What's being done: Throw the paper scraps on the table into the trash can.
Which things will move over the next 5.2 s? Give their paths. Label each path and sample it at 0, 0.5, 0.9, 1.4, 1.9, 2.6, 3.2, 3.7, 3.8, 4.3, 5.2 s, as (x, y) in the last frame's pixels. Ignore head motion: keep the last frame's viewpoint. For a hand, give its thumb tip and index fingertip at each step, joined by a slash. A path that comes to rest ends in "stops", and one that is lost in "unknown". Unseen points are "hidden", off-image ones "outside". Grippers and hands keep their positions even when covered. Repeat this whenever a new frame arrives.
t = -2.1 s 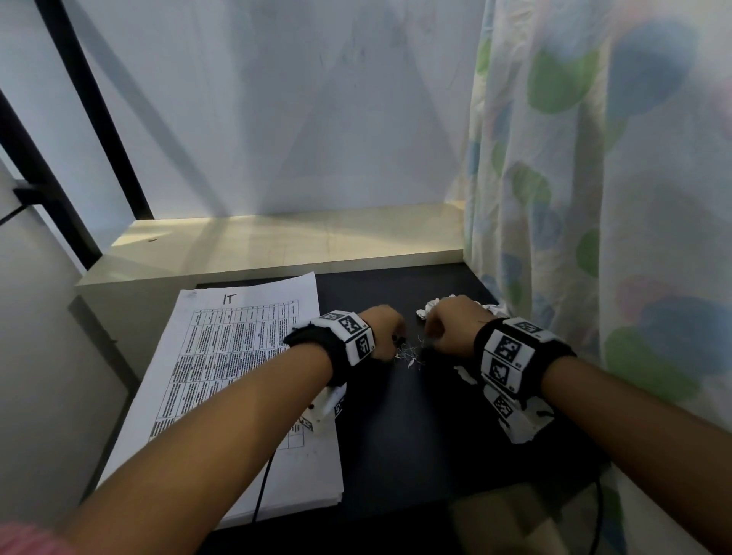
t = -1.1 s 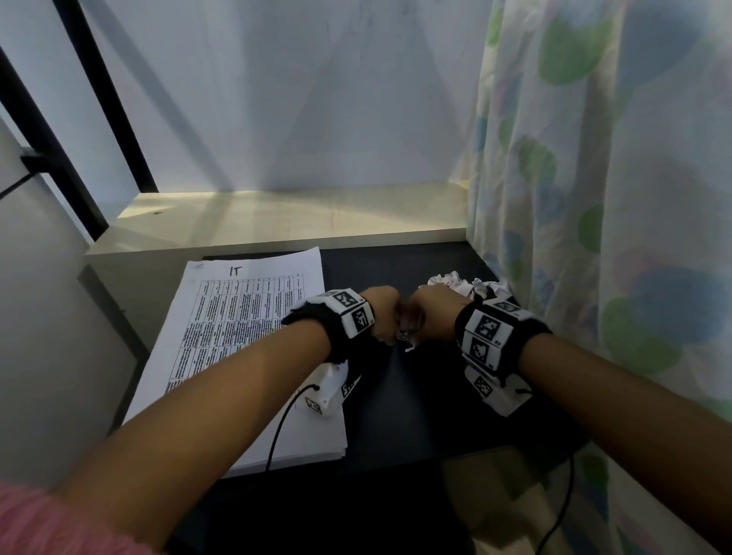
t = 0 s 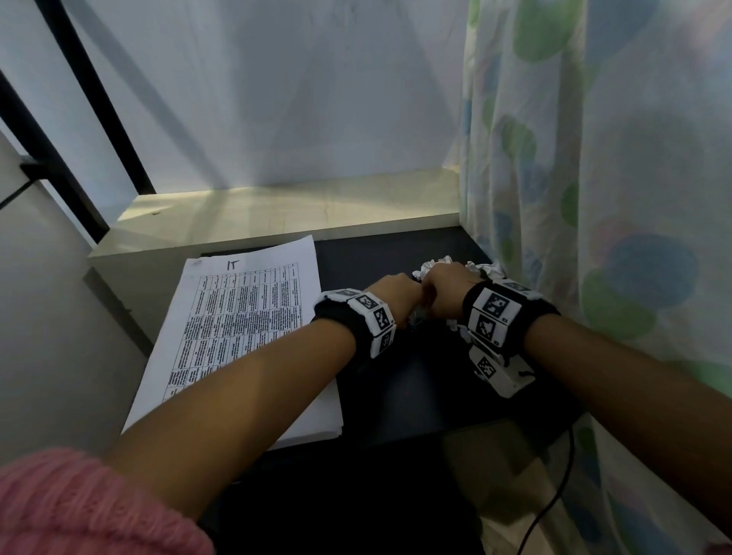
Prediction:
bunch of tiny shiny scraps: (412, 321) (413, 321) (389, 327) (401, 331) hidden hidden (403, 330) (400, 336) (397, 335) (403, 346) hidden
left hand: (407, 314)/(406, 304) (391, 297)/(393, 294) (366, 295)/(369, 291) (366, 306)/(370, 303) (359, 304)/(362, 302) (353, 306)/(356, 305) (364, 312)/(367, 310) (363, 314)/(367, 311) (363, 314)/(367, 311) (363, 320)/(367, 318) (322, 321)/(324, 321)
right hand: (418, 315)/(420, 306) (416, 313)/(411, 304) (393, 309)/(377, 307) (403, 328)/(385, 321) (405, 333)/(394, 334) (404, 333)/(396, 328) (408, 325)/(392, 327) (416, 333)/(406, 332) (407, 326)/(397, 310) (405, 350)/(393, 344) (402, 338)/(398, 333)

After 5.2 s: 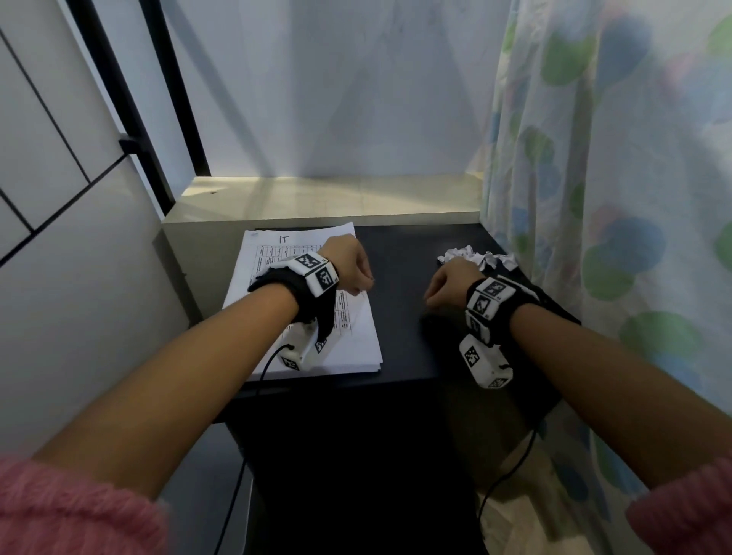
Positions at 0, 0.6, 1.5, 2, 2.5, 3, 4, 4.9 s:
left hand: (367, 282)/(368, 283) (197, 338)/(198, 334) (181, 508)/(182, 502) (188, 493)/(187, 489) (171, 478)/(162, 486) (163, 365)/(168, 336) (423, 313)/(421, 309) (433, 309)/(426, 306)
right hand: (430, 304)/(426, 301) (287, 314)/(282, 311) (192, 480)/(191, 477) (207, 479)/(199, 481) (178, 473)/(172, 477) (239, 402)/(218, 400) (462, 316)/(439, 311) (470, 270)/(477, 255)

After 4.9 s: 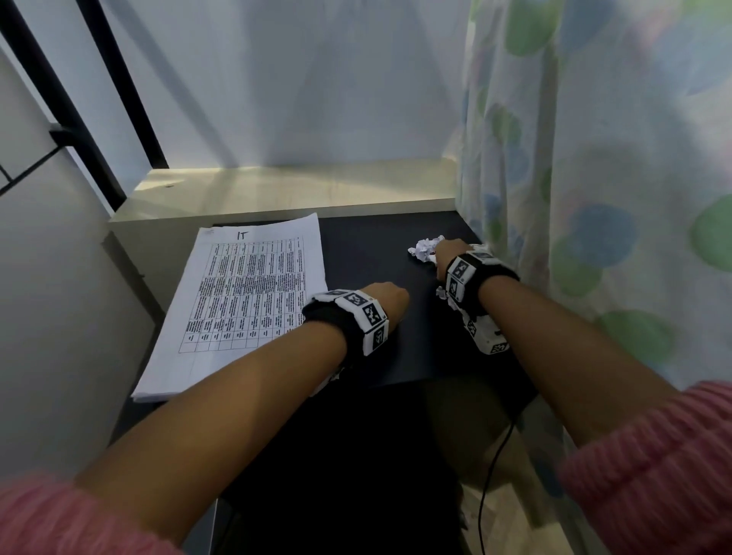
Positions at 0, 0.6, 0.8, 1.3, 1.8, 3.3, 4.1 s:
left hand: (397, 308)/(391, 304) (380, 320)/(379, 307) (381, 318)/(378, 306) (390, 324)/(387, 304) (391, 308)/(384, 299) (396, 286)/(383, 281) (344, 277)/(341, 283)
right hand: (438, 264)/(448, 247) (402, 299)/(400, 299) (415, 297)/(408, 292) (409, 321)/(404, 311) (417, 317)/(413, 311) (463, 326)/(462, 304) (440, 265)/(435, 262)

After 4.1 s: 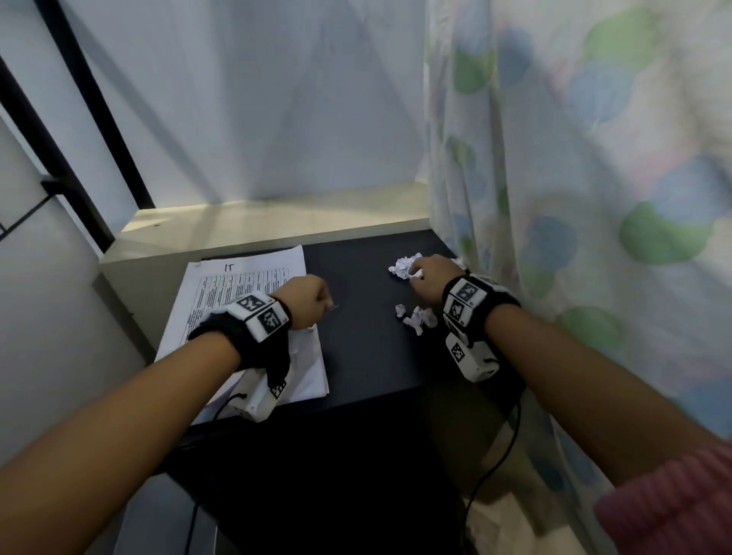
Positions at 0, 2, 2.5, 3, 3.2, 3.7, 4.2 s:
bunch of crumpled white paper: (406, 267) (363, 299) hidden hidden hidden (458, 240) hidden
small white paper strip: (412, 324) (412, 324) (412, 324) (412, 324) (412, 324) (412, 324) (385, 321)
left hand: (329, 297)/(327, 303) (121, 507)/(121, 511) unknown
right hand: (417, 279)/(413, 277) (337, 321)/(348, 293) unknown

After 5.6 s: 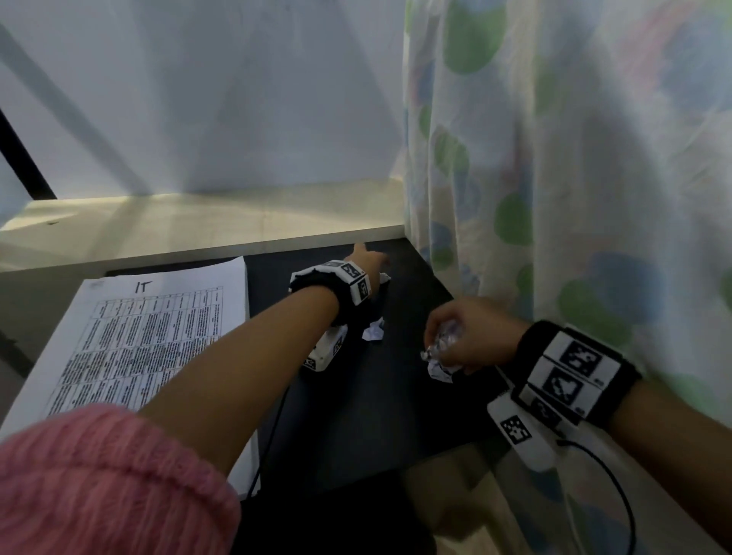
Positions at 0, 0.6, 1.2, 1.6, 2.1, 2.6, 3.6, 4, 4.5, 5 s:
stack of printed paper: (143, 360) (143, 360) (143, 360) (143, 360) (143, 360) (143, 360) (143, 360) (143, 360) (154, 380) (185, 382)
bunch of crumpled white paper: (446, 340) (433, 369) (389, 372) (194, 450) outside outside hidden hidden hidden hidden
crumpled white paper scraps: (383, 278) (371, 321) (336, 355) (59, 458) outside outside hidden hidden hidden hidden
left hand: (379, 284)/(383, 263) (384, 347)/(370, 320) (333, 360)/(343, 345) (74, 449)/(75, 438) outside outside outside outside (2, 480)/(19, 451) (69, 502)/(52, 437)
right hand: (433, 352)/(425, 346) (436, 385)/(423, 377) (381, 388)/(378, 382) (205, 473)/(181, 475) outside outside outside outside (213, 492)/(242, 425) (258, 517)/(269, 447)

